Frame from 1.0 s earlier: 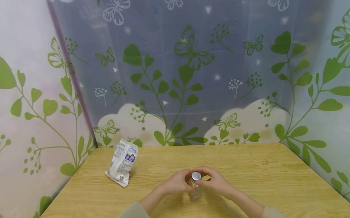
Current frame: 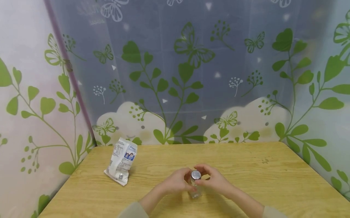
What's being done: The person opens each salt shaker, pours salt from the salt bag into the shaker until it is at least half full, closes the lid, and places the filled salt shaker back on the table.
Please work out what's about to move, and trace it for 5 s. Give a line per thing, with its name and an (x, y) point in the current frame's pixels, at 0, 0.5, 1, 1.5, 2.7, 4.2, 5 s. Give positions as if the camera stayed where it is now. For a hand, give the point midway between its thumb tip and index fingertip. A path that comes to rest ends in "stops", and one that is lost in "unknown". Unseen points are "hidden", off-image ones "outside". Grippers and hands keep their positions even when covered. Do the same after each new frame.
round metal shaker lid: (196, 175) (196, 174) (200, 170) (205, 170) (210, 178) (205, 208) (203, 212)
right hand: (194, 171) (193, 171) (198, 167) (202, 166) (207, 174) (201, 206) (199, 208)

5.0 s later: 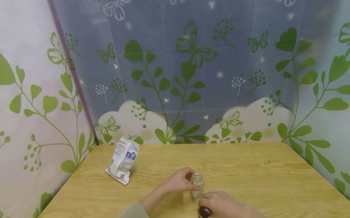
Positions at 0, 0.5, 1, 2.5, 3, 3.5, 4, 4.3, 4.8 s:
white and blue salt bag: (124, 160) (124, 160) (124, 160) (124, 160) (124, 160) (124, 160) (123, 163) (121, 164) (117, 164)
left hand: (197, 179) (197, 178) (197, 177) (137, 142) (133, 140) (135, 140) (133, 143) (129, 144) (125, 145)
right hand: (201, 208) (198, 210) (197, 210) (159, 164) (152, 160) (148, 161) (138, 166) (133, 174) (129, 175)

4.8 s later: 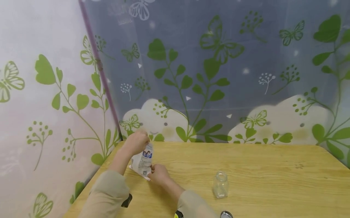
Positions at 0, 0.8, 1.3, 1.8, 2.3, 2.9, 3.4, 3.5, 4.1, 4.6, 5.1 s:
white and blue salt bag: (142, 159) (147, 155) (154, 150) (158, 149) (167, 142) (188, 137) (202, 139) (204, 139) (216, 141) (225, 144) (235, 150)
left hand: (148, 142) (152, 138) (158, 131) (160, 128) (167, 123) (184, 119) (200, 118) (201, 118) (200, 129) (207, 132) (215, 139)
right hand: (151, 171) (155, 163) (162, 156) (168, 156) (178, 148) (199, 142) (211, 143) (213, 143) (226, 144) (237, 144) (248, 148)

